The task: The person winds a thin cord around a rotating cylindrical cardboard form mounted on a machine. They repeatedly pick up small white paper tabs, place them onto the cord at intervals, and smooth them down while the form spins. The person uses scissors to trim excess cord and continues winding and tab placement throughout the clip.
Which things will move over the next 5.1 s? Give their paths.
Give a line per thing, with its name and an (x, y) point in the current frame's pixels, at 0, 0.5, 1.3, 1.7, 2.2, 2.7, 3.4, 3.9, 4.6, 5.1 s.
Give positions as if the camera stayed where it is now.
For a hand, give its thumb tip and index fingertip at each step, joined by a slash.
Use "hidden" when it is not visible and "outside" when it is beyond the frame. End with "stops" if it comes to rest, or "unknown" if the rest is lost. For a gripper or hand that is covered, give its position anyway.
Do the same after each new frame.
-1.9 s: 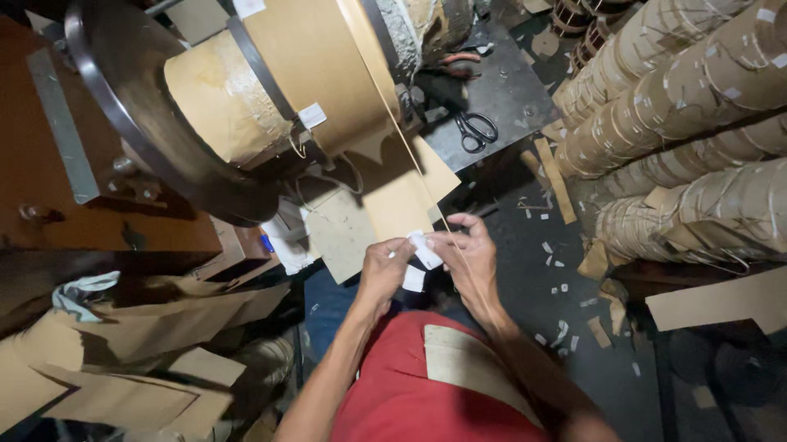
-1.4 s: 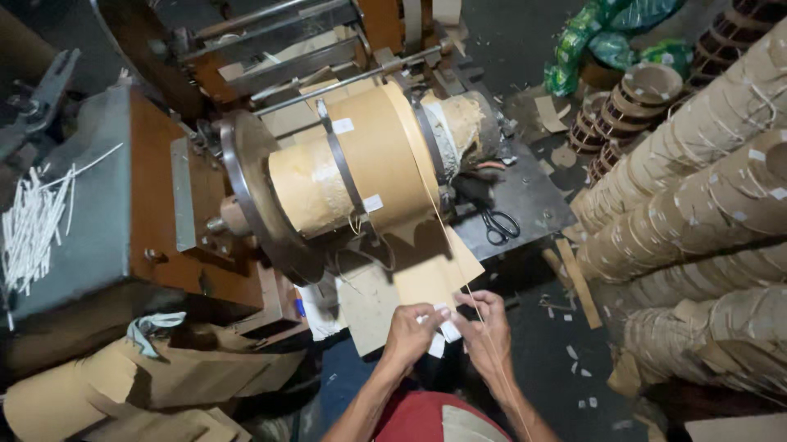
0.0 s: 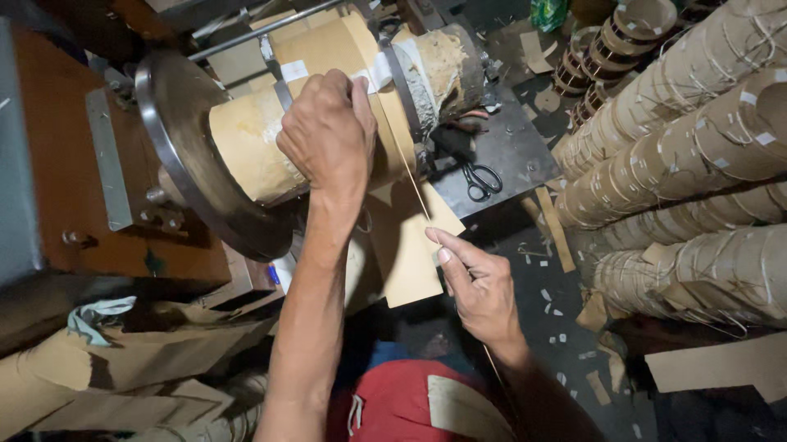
thin tan cord: (428, 221) (452, 256) (446, 263) (442, 259) (454, 276) (446, 268) (442, 268) (441, 257) (447, 271) (447, 271)
white paper tab: hidden (401, 255) (408, 276) (404, 346) (418, 287) (411, 343) (421, 314) (419, 294) (411, 215) (389, 128)
left hand: (363, 84)/(345, 98) (358, 234)/(395, 229) (389, 246)/(397, 261) (423, 299)/(425, 325) (409, 276)/(412, 281) (413, 289)/(431, 317) (415, 310)/(423, 310) (423, 301)/(423, 306) (395, 223)/(389, 221) (377, 136)/(364, 146)
right hand: (442, 252)/(432, 229) (453, 279)/(438, 274) (428, 285)/(424, 281) (450, 264)/(453, 252) (435, 317)/(440, 304) (430, 298)/(434, 276) (424, 306)/(439, 277) (423, 290)/(430, 262) (425, 211)/(445, 192) (423, 177)/(419, 174)

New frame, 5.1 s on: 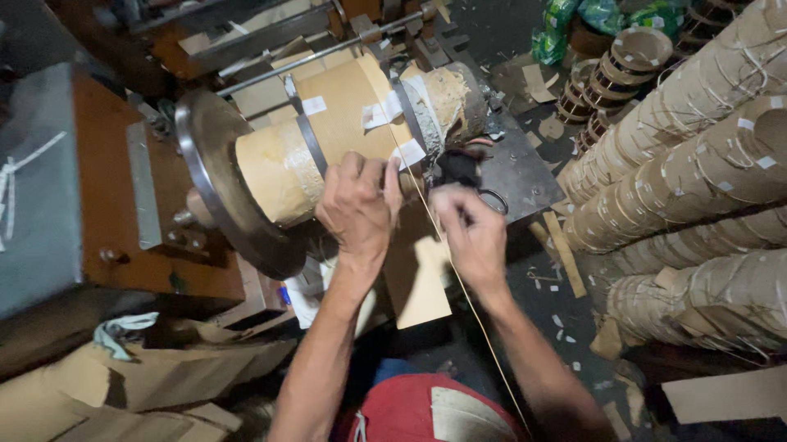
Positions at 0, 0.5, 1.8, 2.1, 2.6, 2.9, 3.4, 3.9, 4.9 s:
thin tan cord: (461, 280) (455, 299) (448, 282) stops
white paper tab: hidden hidden (406, 308) (429, 311) (441, 320) (420, 319) (421, 320) (428, 316) (425, 286)
left hand: (396, 162)/(385, 171) (390, 151)/(370, 118) (403, 323)/(388, 294) (420, 325)/(414, 302) (423, 305)/(427, 303) (395, 313)/(388, 308) (420, 309)/(423, 312) (425, 323)/(429, 320) (432, 300)/(427, 288)
right hand: (439, 198)/(434, 195) (477, 348)/(466, 325) (419, 313)/(422, 294) (435, 320)/(447, 300) (456, 315)/(451, 308) (442, 313)/(441, 309) (431, 340)/(436, 317) (435, 316)/(452, 293) (434, 288)/(451, 262)

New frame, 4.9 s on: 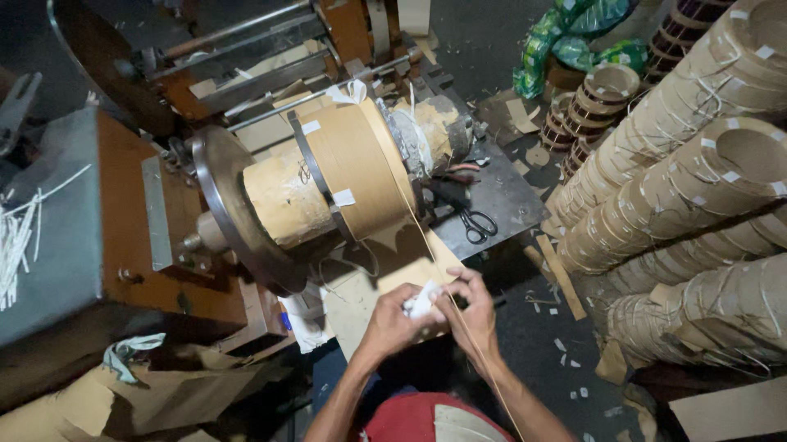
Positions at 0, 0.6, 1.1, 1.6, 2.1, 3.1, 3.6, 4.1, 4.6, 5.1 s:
thin tan cord: (440, 273) (440, 273) (456, 306) (461, 320) stops
white paper tab: (424, 298) (397, 173) (391, 153) (368, 106) stops
white paper tab: hidden hidden hidden hidden (400, 363) (424, 330) (422, 358) (435, 336) (436, 341) (440, 341)
left hand: (431, 310)/(426, 300) (385, 181)/(374, 185) (377, 162)/(365, 151) (350, 111)/(356, 85) (357, 311)/(382, 307) (418, 347)/(403, 304) (418, 336)/(417, 332) (425, 352)/(435, 359) (429, 343)/(434, 338) (427, 344)/(435, 338)
right hand: (433, 299)/(447, 275) (407, 171)/(436, 146) (471, 342)/(465, 322) (474, 351)/(461, 335) (477, 340)/(460, 330) (430, 324)/(429, 316) (433, 329)/(440, 314) (440, 330)/(448, 310) (442, 342)/(458, 318) (442, 331)/(458, 307)

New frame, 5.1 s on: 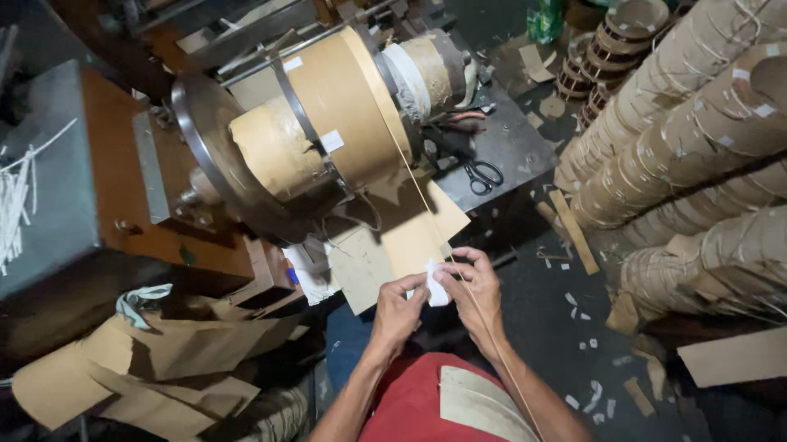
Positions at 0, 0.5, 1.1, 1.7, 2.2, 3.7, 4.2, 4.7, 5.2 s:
cylindrical cardboard winding form with metal flange: (317, 123) (317, 123) (322, 105) (329, 116) (324, 114) (319, 115) (311, 122) (320, 119) (319, 114)
thin tan cord: (445, 246) (445, 246) (445, 246) (451, 254) (448, 248) (430, 219) (415, 181) (415, 181) (421, 194)
white paper tab: (437, 284) (426, 247) (390, 98) (360, 25) hidden hidden hidden hidden hidden
left hand: (424, 287)/(432, 281) (427, 260)/(425, 254) (371, 108)/(360, 111) (332, 47)/(336, 31) (305, 181)/(279, 158) (238, 158)/(206, 151) (233, 137)/(198, 126) (233, 138)/(201, 126) (233, 149)/(197, 137)
right hand: (438, 274)/(455, 251) (433, 248)/(443, 237) (430, 133)/(429, 115) (472, 297)/(459, 281) (464, 279)/(451, 266) (446, 238)/(425, 238) (434, 18)/outside (433, 81)/(447, 34) (426, 171)/(415, 185)

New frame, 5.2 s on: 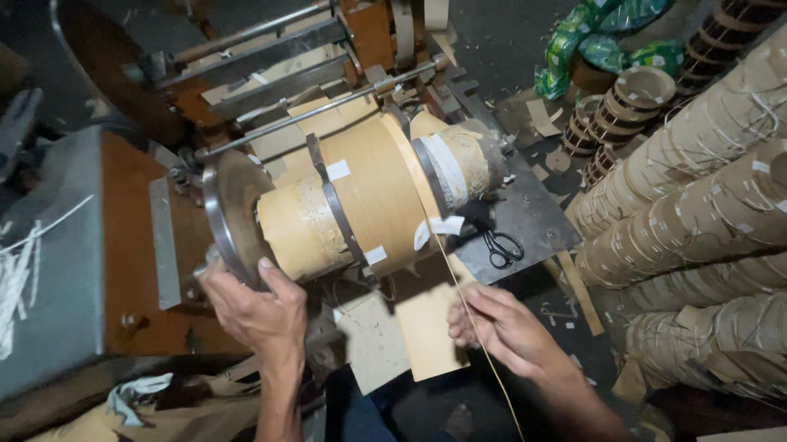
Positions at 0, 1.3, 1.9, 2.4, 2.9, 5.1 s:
cylindrical cardboard winding form with metal flange: (350, 203) (363, 233) (358, 233) (355, 233) (361, 235) (350, 209)
thin tan cord: (467, 313) (496, 390) (497, 385) (501, 391) (498, 382) hidden
metal lever with black ball knob: (12, 141) (12, 141) (12, 141) (12, 141) (12, 141) (12, 160)
left hand: (264, 265)/(224, 255) (278, 295)/(241, 291) (278, 292)/(249, 291) (275, 287)/(252, 295) (278, 293)/(249, 297) outside
right hand: (474, 288)/(462, 303) (517, 440)/(502, 409) (516, 429)/(502, 400) (517, 422)/(505, 401) (517, 416)/(502, 392) unknown

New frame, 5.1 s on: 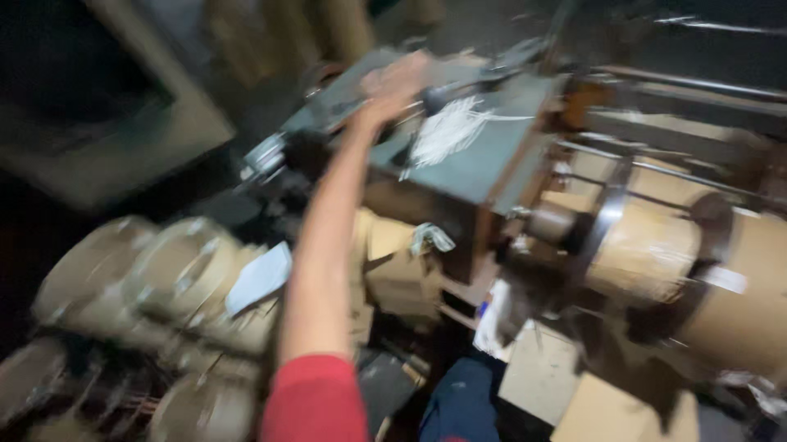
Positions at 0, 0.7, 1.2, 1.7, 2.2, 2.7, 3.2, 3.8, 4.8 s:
cylindrical cardboard winding form with metal flange: (707, 270) (707, 270) (707, 270) (707, 270) (706, 299) (696, 279) (703, 283) (705, 290) (707, 291)
left hand: (431, 52)/(425, 39) (450, 320)/(455, 315) outside (613, 427)/(624, 419) (721, 400)/outside (753, 298)/(768, 257) (686, 351)/(722, 314) (678, 357)/(727, 311) (726, 407)/(753, 373)

